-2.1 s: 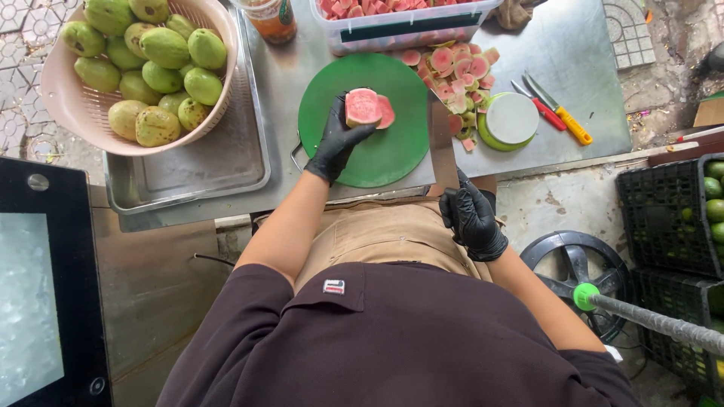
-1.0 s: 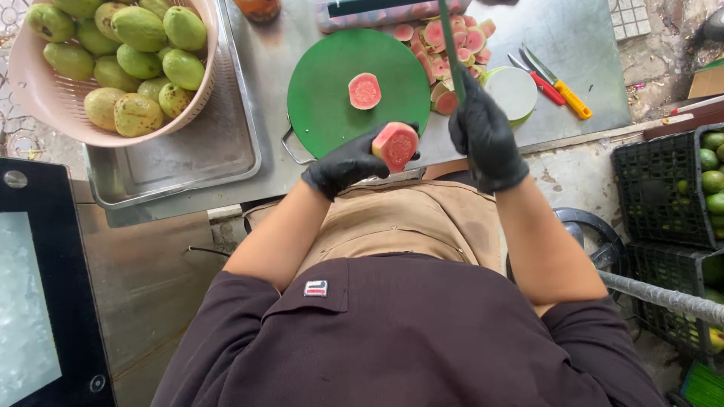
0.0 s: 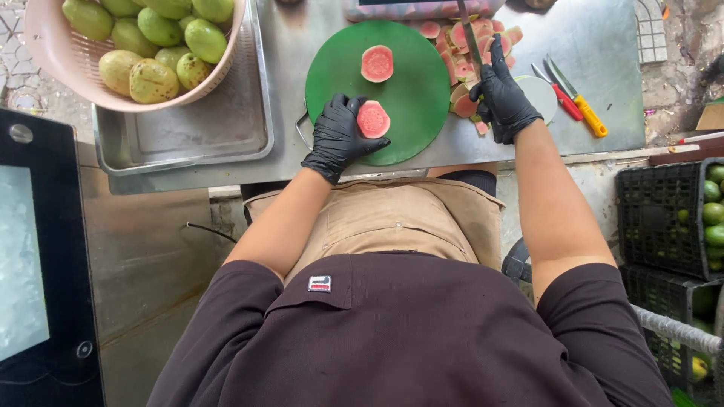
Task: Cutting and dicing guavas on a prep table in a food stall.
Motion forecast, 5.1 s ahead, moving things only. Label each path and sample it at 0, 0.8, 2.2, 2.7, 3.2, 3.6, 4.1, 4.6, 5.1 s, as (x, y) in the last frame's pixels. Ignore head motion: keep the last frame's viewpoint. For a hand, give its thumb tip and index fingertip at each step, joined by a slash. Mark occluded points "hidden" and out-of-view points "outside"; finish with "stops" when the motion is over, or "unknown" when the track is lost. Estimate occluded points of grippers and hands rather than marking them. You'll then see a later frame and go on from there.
large kitchen knife: (474, 54) (485, 62) (379, 124) (381, 129) (379, 132) (378, 120) (419, 131) (390, 123) (381, 127)
left hand: (384, 145)/(366, 102) (363, 158)/(346, 111) (371, 146)/(350, 115) (370, 142)/(350, 114) (368, 141)/(349, 117) (369, 139)/(349, 114) (369, 138)/(378, 115) (370, 150)/(350, 92) (368, 142)/(353, 109)
right hand: (483, 66)/(493, 39) (484, 86)/(491, 58) (399, 152)/(383, 117) (405, 162)/(389, 124) (406, 165)/(386, 127) (402, 158)/(390, 119) (431, 158)/(427, 117) (407, 157)/(396, 117) (400, 160)/(385, 121)

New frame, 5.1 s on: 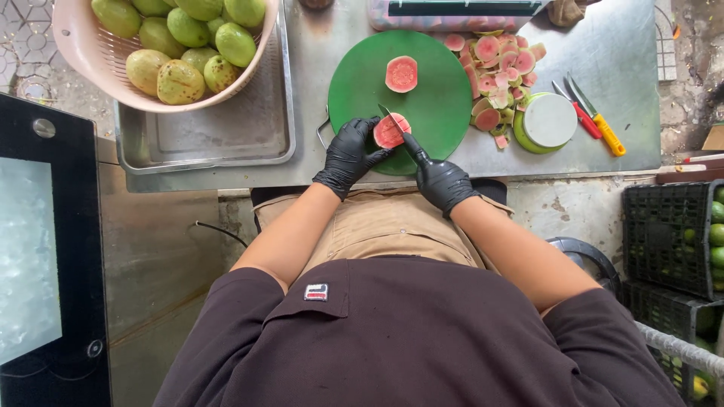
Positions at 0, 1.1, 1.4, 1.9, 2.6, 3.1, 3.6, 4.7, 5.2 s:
large kitchen knife: (404, 136) (491, 140) (542, 142) (505, 137) (431, 127) (414, 131) (410, 135) (469, 140) (425, 115)
thick pink guava piece: (391, 131) (420, 101) hidden hidden hidden hidden hidden hidden hidden
rounded guava end piece: (402, 75) (402, 75) (402, 75) (412, 95) (409, 118) (413, 116) stops
left hand: (390, 150)/(377, 116) (427, 113)/(431, 82) unknown
right hand: (421, 170)/(409, 130) (494, 183)/(509, 138) (535, 182)/(562, 143) (503, 180)/(525, 136) (446, 159)/(436, 118) (431, 159)/(420, 120) (421, 160)/(418, 125) (478, 172)/(483, 131) (441, 154)/(430, 114)

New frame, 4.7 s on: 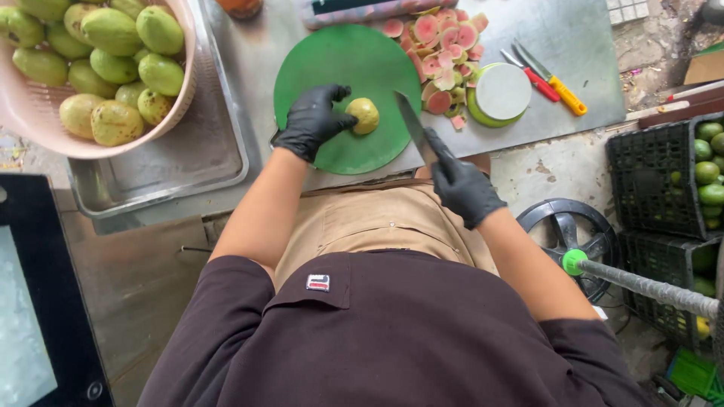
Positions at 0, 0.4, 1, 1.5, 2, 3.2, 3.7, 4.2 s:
large kitchen knife: (420, 138) (375, 120) (370, 125) (374, 119) (369, 126) (382, 126) (368, 128) (360, 131)
rounded guava end piece: (362, 115) (360, 119) (360, 122) (358, 121) (362, 118) (351, 123) stops
left hand: (356, 121)/(347, 89) (358, 136)/(347, 115) (356, 138)/(344, 116) (355, 138)/(344, 117) (355, 136)/(343, 116) (341, 141)/(347, 106) (346, 140)/(342, 119) (344, 142)/(334, 129)
right hand: (435, 168)/(431, 127) (398, 156)/(380, 118) (394, 157)/(376, 119) (394, 154)/(381, 115) (390, 160)/(371, 123) (399, 155)/(389, 119) (390, 160)/(371, 123) (385, 164)/(364, 126)

